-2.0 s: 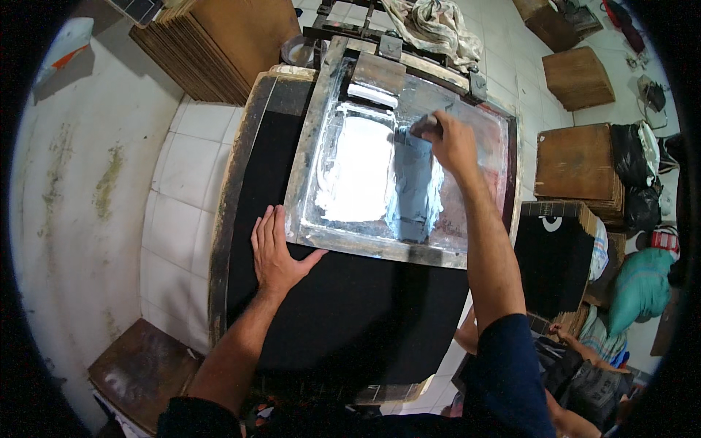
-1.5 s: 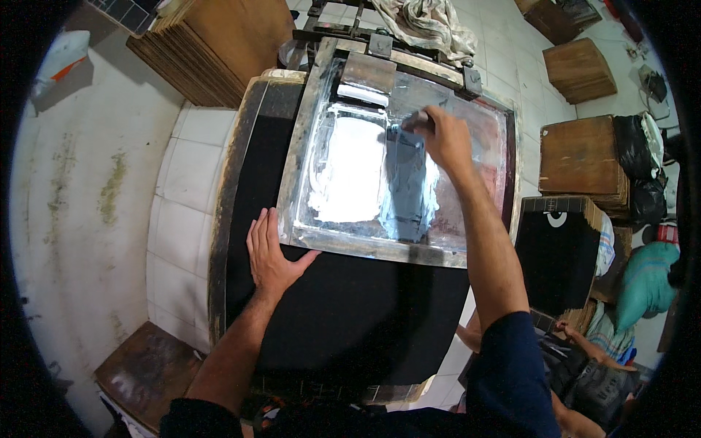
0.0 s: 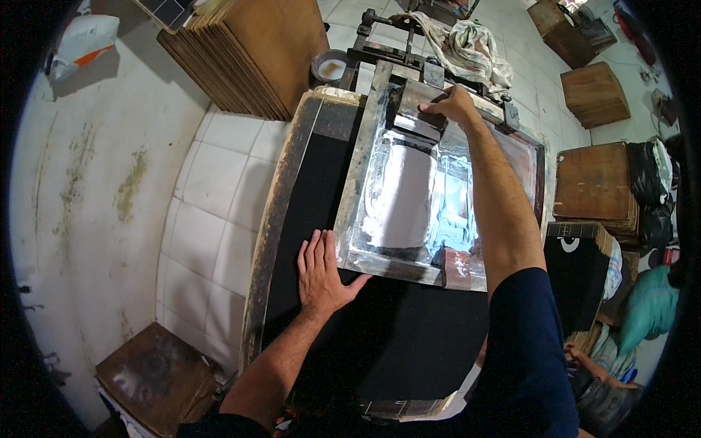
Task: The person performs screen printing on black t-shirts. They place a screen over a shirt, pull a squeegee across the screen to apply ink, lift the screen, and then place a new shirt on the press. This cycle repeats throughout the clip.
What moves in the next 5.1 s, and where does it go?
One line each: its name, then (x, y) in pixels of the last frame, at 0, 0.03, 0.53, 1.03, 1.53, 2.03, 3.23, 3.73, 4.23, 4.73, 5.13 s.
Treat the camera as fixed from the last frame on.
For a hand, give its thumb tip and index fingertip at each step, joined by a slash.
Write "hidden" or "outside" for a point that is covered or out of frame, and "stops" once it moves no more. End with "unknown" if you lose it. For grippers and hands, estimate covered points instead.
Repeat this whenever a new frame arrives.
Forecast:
screen printing frame: (440, 184) (440, 184) (443, 183) (445, 182) (446, 181) (447, 182) (449, 187) (447, 188) (446, 185) (449, 187) (451, 194)
wide brown wooden squeegee: (422, 104) (422, 104) (420, 129) (408, 201) (406, 211) (404, 209) (409, 205) (414, 198) (419, 137) (410, 202) (420, 117)
left hand: (366, 275)/(329, 231) (366, 275)/(329, 231) (367, 273)/(329, 230) (369, 273)/(329, 228) (368, 274)/(331, 229) (367, 273)/(330, 230) (370, 274)/(338, 241) (368, 275)/(334, 237) (367, 273)/(331, 239) (363, 267)/(328, 230) (357, 260)/(318, 225)
right hand: (421, 110)/(437, 99) (421, 110)/(437, 97) (430, 146)/(438, 122) (424, 207)/(424, 196) (422, 219)/(420, 208) (423, 220)/(419, 210) (430, 214)/(425, 199) (424, 207)/(428, 190) (424, 146)/(430, 124) (425, 213)/(422, 196) (422, 124)/(429, 99)

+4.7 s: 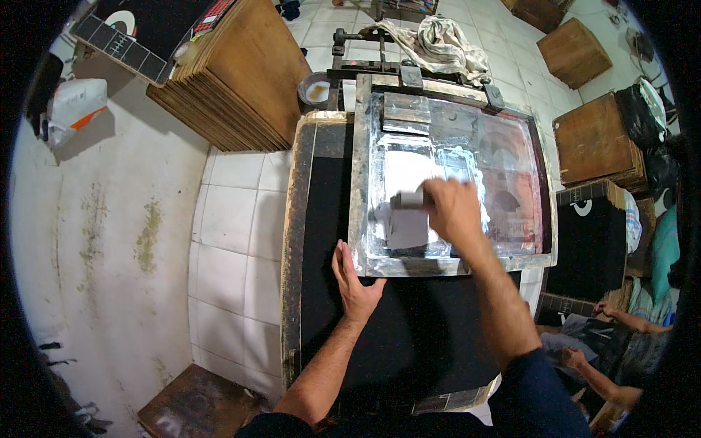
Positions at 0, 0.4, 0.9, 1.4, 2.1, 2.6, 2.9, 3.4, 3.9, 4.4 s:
screen printing frame: (449, 178) (453, 184) (454, 181) (449, 177) (465, 183) (537, 100) (527, 50) (509, 35) (497, 40) (548, 52)
small reddish squeegee: (471, 257) (471, 257) (484, 229) (461, 165) (468, 254) (593, 87) (605, 33) (606, 20) (599, 20) (579, 13)
wide brown wooden squeegee: (414, 200) (408, 119) stops
board with black t-shirt: hidden hidden hidden hidden hidden hidden (286, 340) (292, 322) (235, 331) hidden
left hand: (385, 272)/(344, 242) (377, 266)/(334, 240) (373, 265)/(332, 239) (373, 264)/(327, 244) (376, 259)/(337, 234) (290, 228)/(226, 209) (281, 359)/(288, 357) (292, 376)/(283, 370) (240, 350)/(238, 352) outside
right hand: (432, 208)/(425, 193) (411, 125)/(412, 100) (481, 237)/(479, 222) (463, 171)/(461, 151) (468, 265)/(472, 249) (575, 74)/(585, 80) (580, 17)/(590, 27) (583, 3)/(597, 22) (577, 6)/(586, 10) (563, 6)/(567, 12)

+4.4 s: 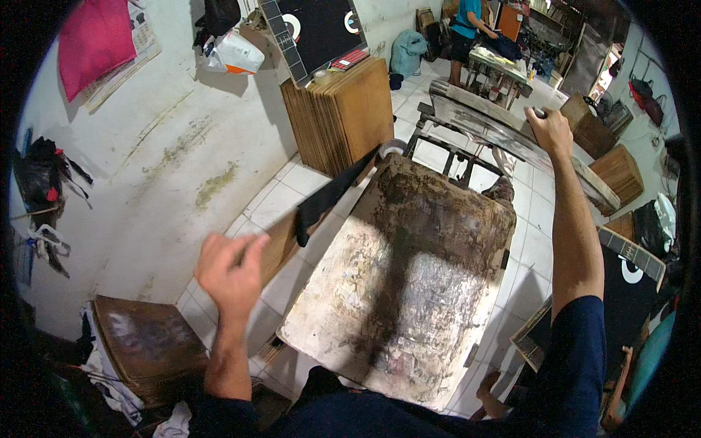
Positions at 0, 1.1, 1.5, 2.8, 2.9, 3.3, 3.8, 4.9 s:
screen printing frame: (520, 137) (518, 142) (520, 146) (510, 127) (517, 134) (473, 216) (462, 220) (459, 214)
small reddish squeegee: (540, 113) (548, 114) (549, 120) (546, 111) (546, 110) (466, 252) (472, 245) (469, 237)
board with black t-shirt: (312, 214) (386, 261) (407, 286) stops
left hand: (259, 240)/(248, 242) (256, 291)/(262, 304) (289, 293)/(288, 307) (304, 309)/(283, 295) (320, 293)/(295, 275) (390, 206)/(400, 220) (398, 262)/(381, 222) (400, 267)/(384, 227)
right hand: (527, 110)/(540, 115) (531, 111)/(545, 112) (531, 116)/(547, 113) (537, 97)/(551, 107) (530, 107)/(544, 113) (455, 249)/(470, 244) (469, 250)/(475, 234) (472, 237)/(474, 233)

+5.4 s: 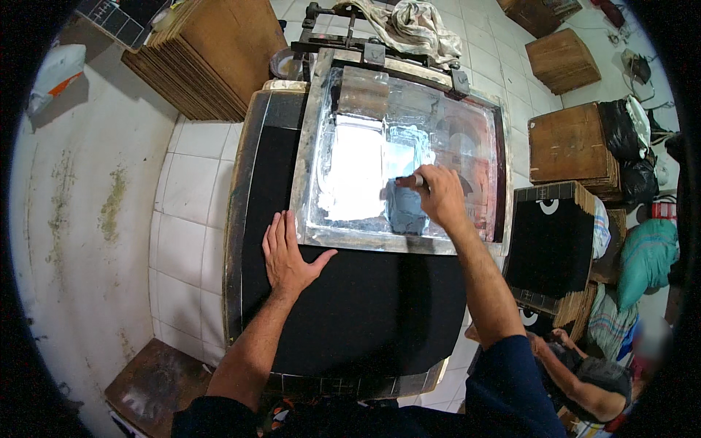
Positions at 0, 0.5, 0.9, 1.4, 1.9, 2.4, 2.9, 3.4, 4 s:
small reddish squeegee: (413, 182) (422, 141) (416, 135) (414, 167) (414, 173) (416, 130) (413, 176) (418, 168) (414, 127)
right hand: (419, 185)/(419, 178) (423, 151)/(428, 135) (418, 141)/(421, 122) (418, 170)/(419, 161) (420, 176)/(420, 168) (416, 140)/(423, 122) (421, 182)/(421, 173) (428, 176)/(424, 164) (420, 134)/(424, 119)

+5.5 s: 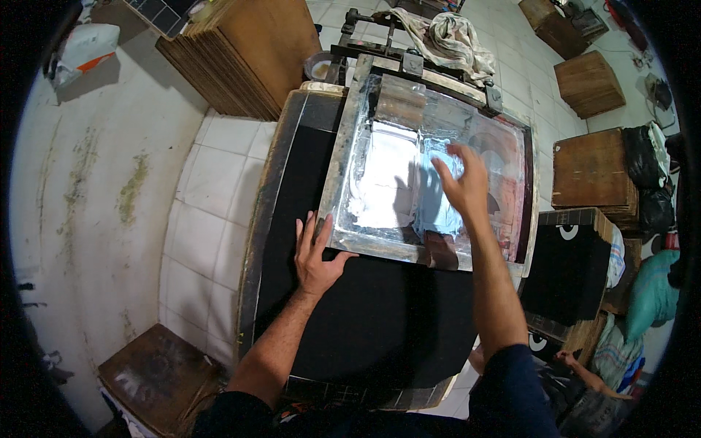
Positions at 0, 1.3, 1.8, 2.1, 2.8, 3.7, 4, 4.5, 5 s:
small reddish squeegee: (440, 251) (440, 251) (440, 251) (443, 242) (451, 215) (436, 222) (452, 165) (444, 197) (445, 187)
wide brown wooden squeegee: (401, 103) (400, 147) (398, 141) (384, 194) (383, 238) stops
right hand: (435, 160)/(449, 148) (407, 160)/(403, 148) (404, 157)/(404, 143) (399, 209)/(393, 198) (454, 223)/(459, 209) (444, 223)/(442, 217) (457, 170)/(459, 162) (451, 200)/(450, 194) (445, 191)/(448, 188)

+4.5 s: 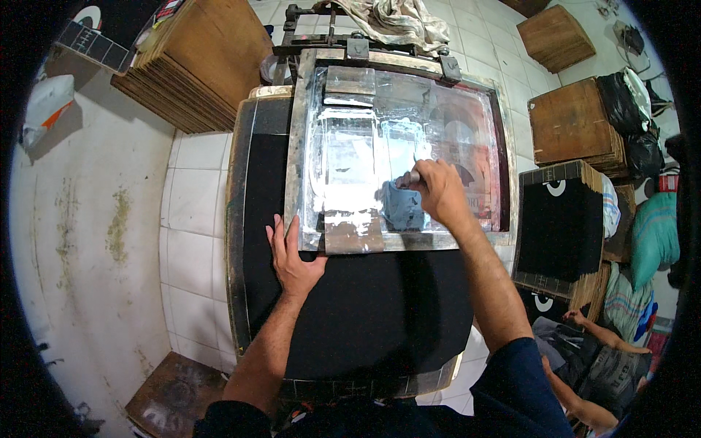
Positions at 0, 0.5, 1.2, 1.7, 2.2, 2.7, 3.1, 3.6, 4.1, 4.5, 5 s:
small reddish squeegee: (411, 178) (410, 168) (419, 229) stops
wide brown wooden squeegee: (353, 233) (353, 233) (352, 230) (346, 200) (346, 209) (348, 202) (354, 112) (346, 209) (385, 142) (372, 107) (374, 97)
right hand: (420, 180)/(417, 174) (412, 172)/(414, 168) (364, 252)/(353, 217) (370, 202)/(361, 193) (369, 212)/(359, 200) (369, 209)/(358, 194) (360, 124)/(361, 98) (371, 215)/(363, 195) (400, 135)/(405, 122) (373, 79)/(383, 92) (364, 83)/(372, 76)

